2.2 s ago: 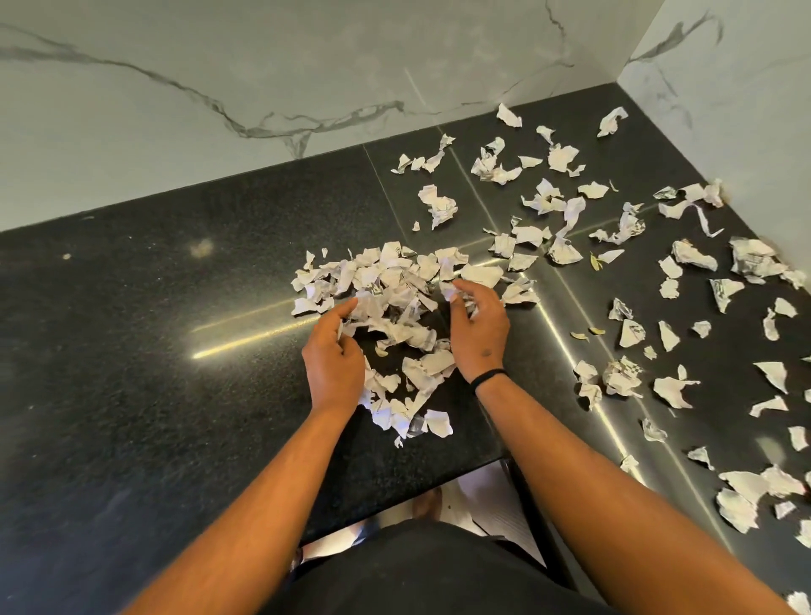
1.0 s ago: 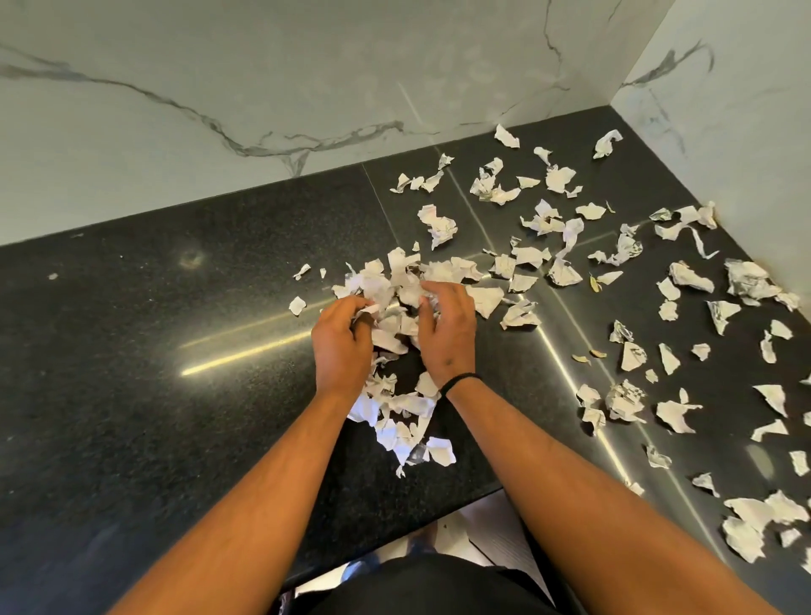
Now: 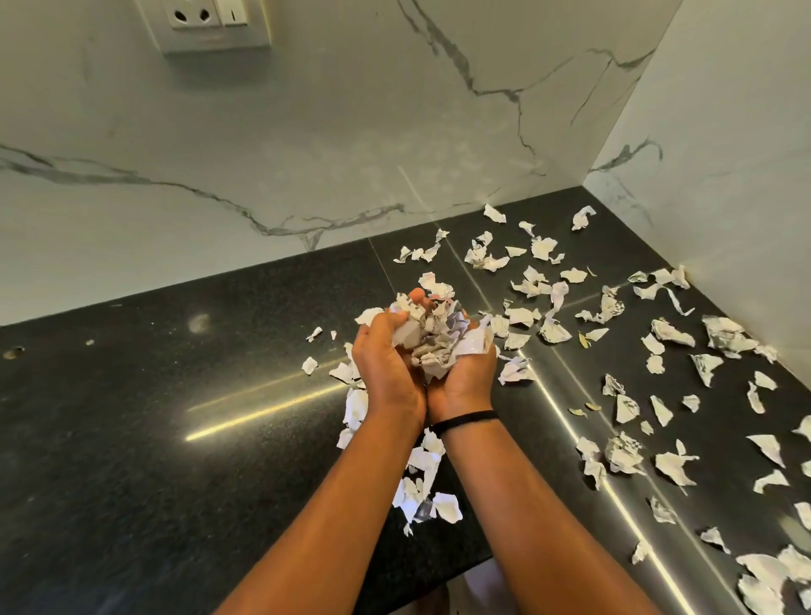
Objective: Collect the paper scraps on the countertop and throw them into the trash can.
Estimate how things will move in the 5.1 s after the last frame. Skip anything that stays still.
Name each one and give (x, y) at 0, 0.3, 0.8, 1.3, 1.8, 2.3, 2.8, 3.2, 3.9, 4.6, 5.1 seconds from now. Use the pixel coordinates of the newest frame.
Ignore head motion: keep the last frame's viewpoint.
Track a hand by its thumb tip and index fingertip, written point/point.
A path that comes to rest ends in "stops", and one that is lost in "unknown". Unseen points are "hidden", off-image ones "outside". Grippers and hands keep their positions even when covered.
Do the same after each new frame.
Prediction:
bunch of white paper scraps: (433, 334) (421, 332) (383, 335) (389, 365) (285, 540) outside outside outside outside hidden hidden
left hand: (411, 311)/(408, 311) (386, 310)/(390, 285) (344, 310)/(352, 277) (341, 344)/(352, 308) (210, 546)/(213, 489) outside outside outside outside outside outside
right hand: (452, 303)/(428, 299) (468, 307)/(429, 292) (428, 309)/(400, 282) (425, 322)/(401, 298) (317, 463)/(283, 444) outside outside outside outside outside outside

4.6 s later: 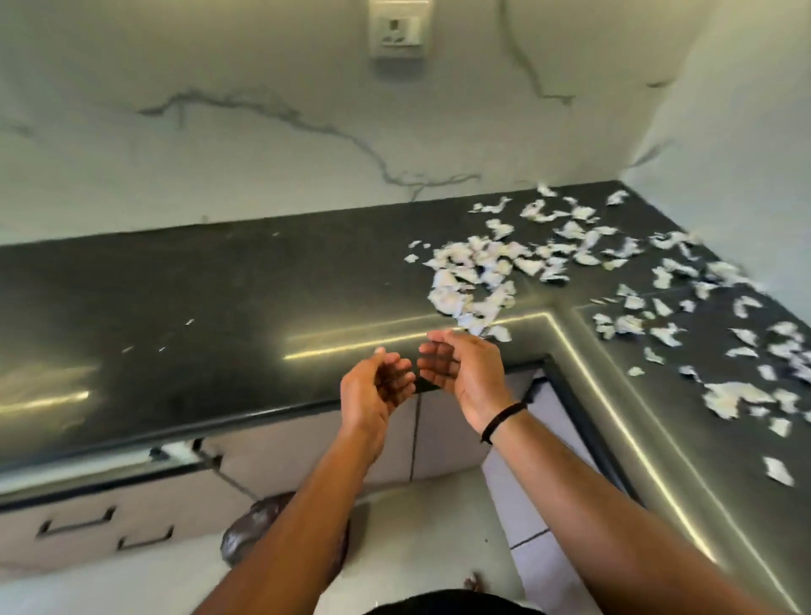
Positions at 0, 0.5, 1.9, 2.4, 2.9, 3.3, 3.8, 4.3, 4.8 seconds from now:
bunch of white paper scraps: hidden (761, 321) (672, 340) (663, 320) (658, 306) (637, 353) (682, 344) (651, 356) (649, 354)
left hand: (383, 354)/(400, 360) (586, 362)/(593, 365) (648, 381)/(669, 355) (639, 362)/(661, 345) (742, 337)/(755, 346) outside (760, 362)/(766, 362) outside outside
right hand: (441, 337)/(427, 341) (639, 340)/(618, 342) (798, 387)/outside (684, 353)/(706, 339) (728, 359)/(764, 358) (745, 357)/outside (737, 358)/(807, 380) (734, 348)/(789, 373) (734, 349)/(789, 373)

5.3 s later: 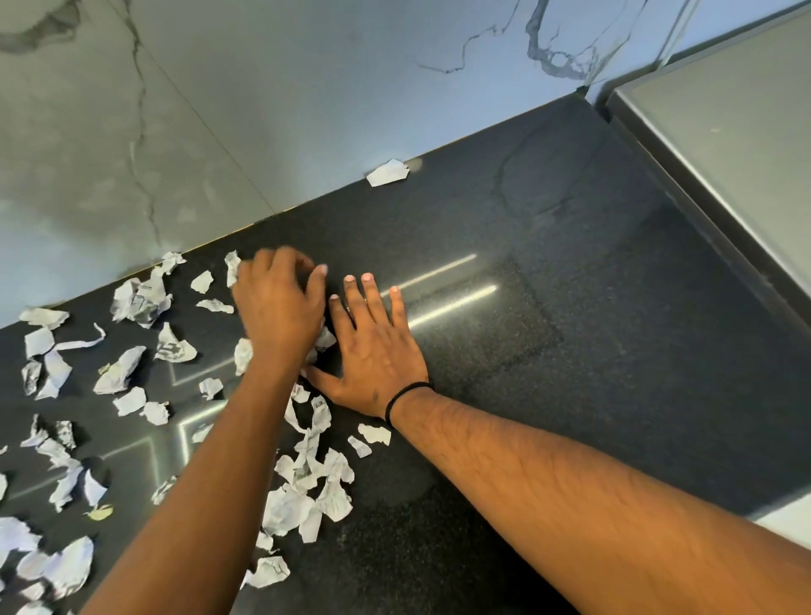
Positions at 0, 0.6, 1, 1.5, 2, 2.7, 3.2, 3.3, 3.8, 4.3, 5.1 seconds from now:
bunch of white paper scraps: (308, 457) (312, 472) (289, 468) (257, 483) (236, 467) (174, 471) (153, 482) (149, 484) (172, 494) (108, 484) (55, 553)
left hand: (319, 265)/(306, 267) (385, 221)/(372, 199) (242, 404)/(231, 369) (147, 519)/(127, 488) (128, 519)/(94, 494) (108, 519)/(42, 525) (107, 519)/(40, 530) (107, 519)/(38, 531) (100, 520)/(32, 548) (95, 521)/(26, 544) (107, 524)/(6, 559)
right hand: (305, 363)/(339, 293) (307, 368)/(335, 295) (291, 366)/(308, 300) (195, 426)/(188, 375) (162, 366)/(151, 346) (67, 417)/(43, 394) (46, 466)/(23, 446) (45, 486)/(24, 473) outside outside outside

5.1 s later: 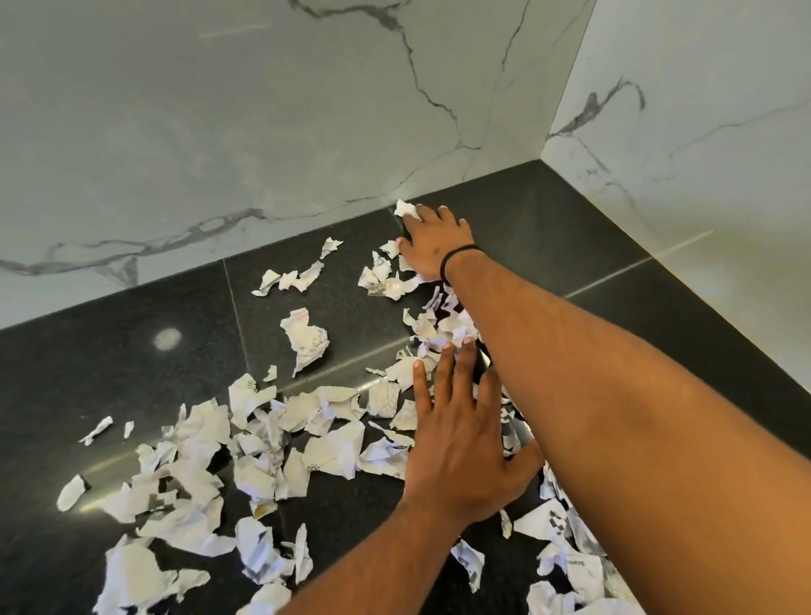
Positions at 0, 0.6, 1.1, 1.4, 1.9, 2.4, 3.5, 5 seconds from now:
bunch of white paper scraps: (444, 336) (508, 366) (478, 359) (401, 325) (390, 341) (391, 354) (404, 443) (469, 543)
left hand: (543, 439)/(498, 350) (548, 430)/(501, 363) (501, 416)/(492, 359) (446, 357)/(458, 319) (381, 271)/(355, 247) (363, 270)/(351, 242) (405, 398)/(414, 360) (384, 441)/(403, 396)
right hand: (400, 241)/(407, 217) (552, 341)/(557, 317) (507, 355)/(518, 311) (438, 358)/(436, 319) (424, 355)/(435, 305) (406, 371)/(446, 304) (378, 477)/(427, 375) (599, 592)/(656, 550)

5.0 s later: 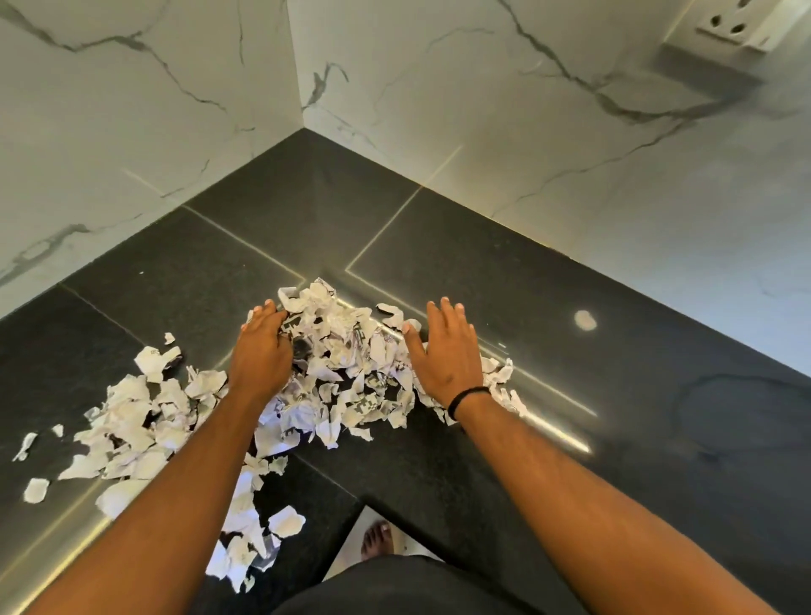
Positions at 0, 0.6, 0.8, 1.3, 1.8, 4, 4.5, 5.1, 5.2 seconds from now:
bunch of white paper scraps: (351, 355) (367, 362) (360, 363) (357, 347) (348, 309) (378, 264) (369, 270) (173, 463) (43, 601)
left hand: (278, 335)/(278, 306) (285, 335)/(285, 309) (273, 327)/(269, 306) (351, 345)/(330, 300) (334, 310)/(345, 297) (323, 234)/(339, 221) (319, 251)/(331, 240) (30, 548)/(74, 471) outside
right hand: (408, 326)/(430, 303) (461, 374)/(499, 351) (438, 359)/(465, 329) (363, 366)/(410, 315) (358, 317)/(366, 287) (412, 236)/(387, 226) (405, 240)/(370, 228) (192, 415)/(145, 405) (54, 548)/(9, 531)

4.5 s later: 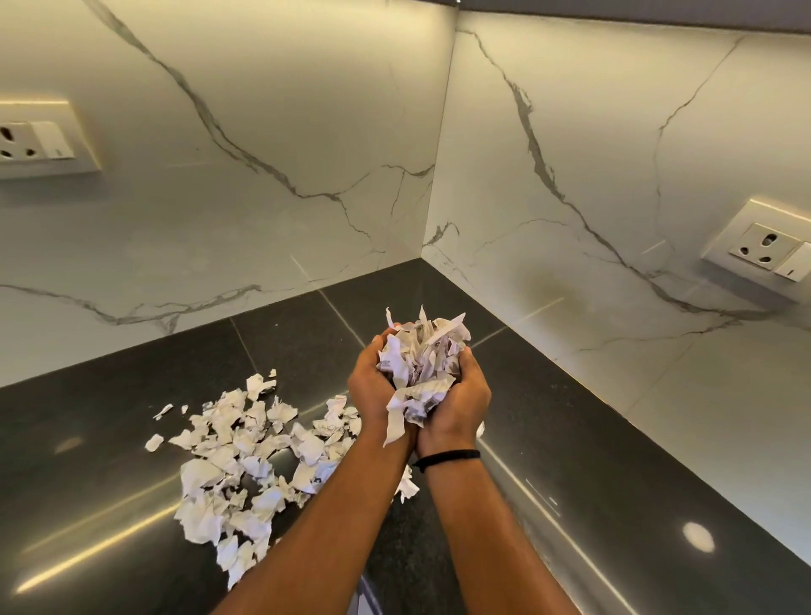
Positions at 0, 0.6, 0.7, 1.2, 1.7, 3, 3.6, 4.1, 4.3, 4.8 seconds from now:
bunch of white paper scraps: (421, 361) (262, 419) (185, 451) outside outside outside outside stops
left hand: (389, 335)/(400, 332) (188, 427)/(214, 405) (72, 474)/(118, 439) unknown
right hand: (449, 346)/(431, 333) (281, 397)/(259, 387) (196, 433)/(176, 422) outside outside outside outside outside outside outside

